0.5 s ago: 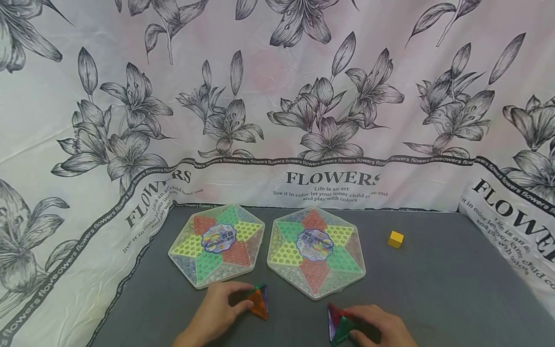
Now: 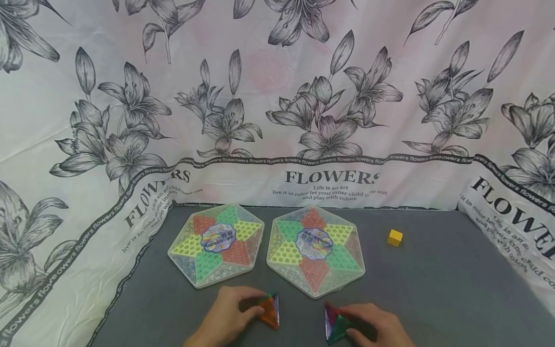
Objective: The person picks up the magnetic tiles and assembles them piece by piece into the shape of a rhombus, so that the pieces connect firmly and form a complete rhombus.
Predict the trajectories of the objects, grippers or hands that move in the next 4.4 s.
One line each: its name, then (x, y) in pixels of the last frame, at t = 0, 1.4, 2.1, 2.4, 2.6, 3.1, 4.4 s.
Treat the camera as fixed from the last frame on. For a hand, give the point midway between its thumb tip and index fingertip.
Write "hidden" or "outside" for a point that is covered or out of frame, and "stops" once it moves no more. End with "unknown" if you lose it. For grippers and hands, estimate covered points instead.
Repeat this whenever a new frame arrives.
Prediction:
orange and green magnetic tile pyramid: (271, 310) (306, 326) (306, 326) (306, 326) (306, 326) (308, 325) hidden
red and green magnetic tile pyramid: (335, 324) (323, 327) (321, 325) (321, 325) (321, 325) (323, 325) hidden
left hand: (273, 302) (306, 316) stops
right hand: (345, 319) (334, 322) (329, 317) stops

